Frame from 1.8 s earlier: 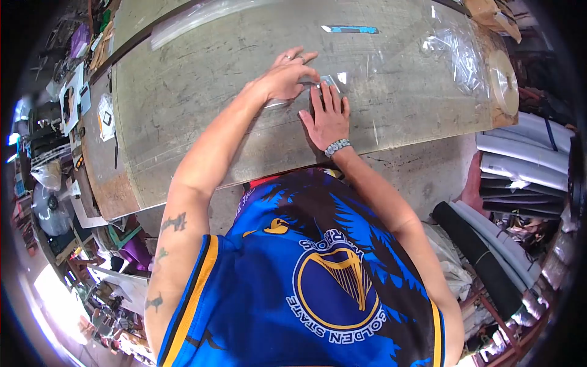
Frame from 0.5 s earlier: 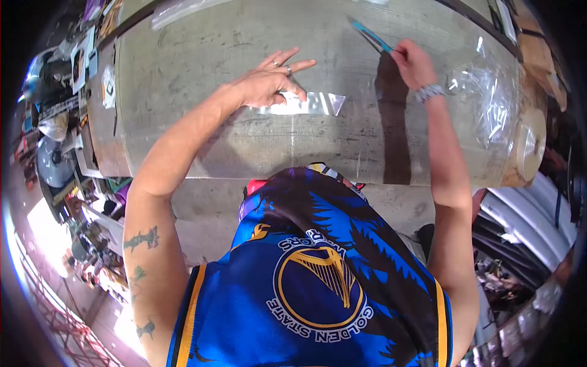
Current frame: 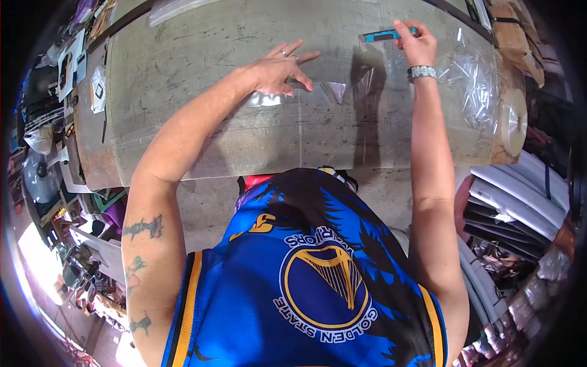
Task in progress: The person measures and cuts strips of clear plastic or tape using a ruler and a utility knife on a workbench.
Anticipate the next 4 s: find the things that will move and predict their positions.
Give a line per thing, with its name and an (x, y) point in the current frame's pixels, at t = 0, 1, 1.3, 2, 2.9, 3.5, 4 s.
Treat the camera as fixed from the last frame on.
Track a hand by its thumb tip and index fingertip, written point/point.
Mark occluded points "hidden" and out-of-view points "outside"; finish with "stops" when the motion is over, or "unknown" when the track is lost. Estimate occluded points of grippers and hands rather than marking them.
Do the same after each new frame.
blue utility knife: (387, 35) (312, 116) (314, 114) (314, 133) (357, 101) (381, 84) (381, 84)
clear plastic strip: (252, 99) (250, 103) (249, 101) (253, 101) (211, 129) (208, 118) outside
left hand: (286, 94)/(310, 87) (287, 93)/(310, 87) (285, 92)/(311, 86) (284, 92)/(311, 88) (274, 113)/(265, 102) (293, 104)/(285, 97) (153, 37)/(152, 39)
right hand: (396, 20)/(397, 27) (303, 106)/(305, 102) (303, 103)/(305, 99) (300, 128)/(304, 129) (403, 87)/(384, 80) (316, 80)/(317, 80) outside

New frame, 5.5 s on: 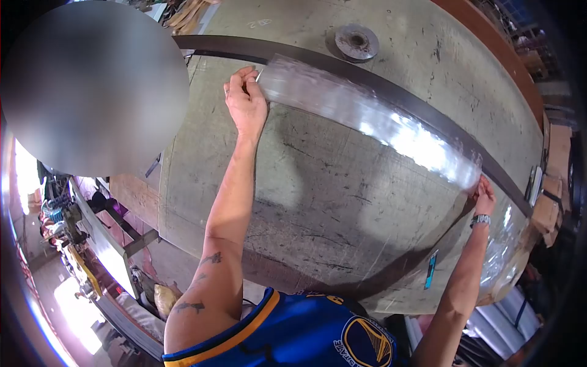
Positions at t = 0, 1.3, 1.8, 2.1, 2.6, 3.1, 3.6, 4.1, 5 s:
blue utility knife: (431, 270) (435, 278) (437, 211) (442, 212) stops
long clear plastic film length: hidden (449, 260) (380, 268) (375, 260) (301, 241) (258, 223) (254, 219) (274, 226) (335, 217)
left hand: (251, 80)/(252, 70) (379, 276)/(382, 271) (319, 280)/(320, 277) (293, 274)/(291, 266) (209, 224)/(199, 211) (166, 188)/(157, 182) (162, 184)/(157, 180) (163, 181)/(161, 179) (164, 177)/(161, 173)
right hand: (480, 182)/(481, 176) (434, 293)/(438, 290) (445, 225)/(446, 218) (447, 252)/(458, 241) (358, 275)/(377, 266) (320, 268)/(341, 256) (322, 268)/(343, 255) (341, 268)/(361, 258) unknown

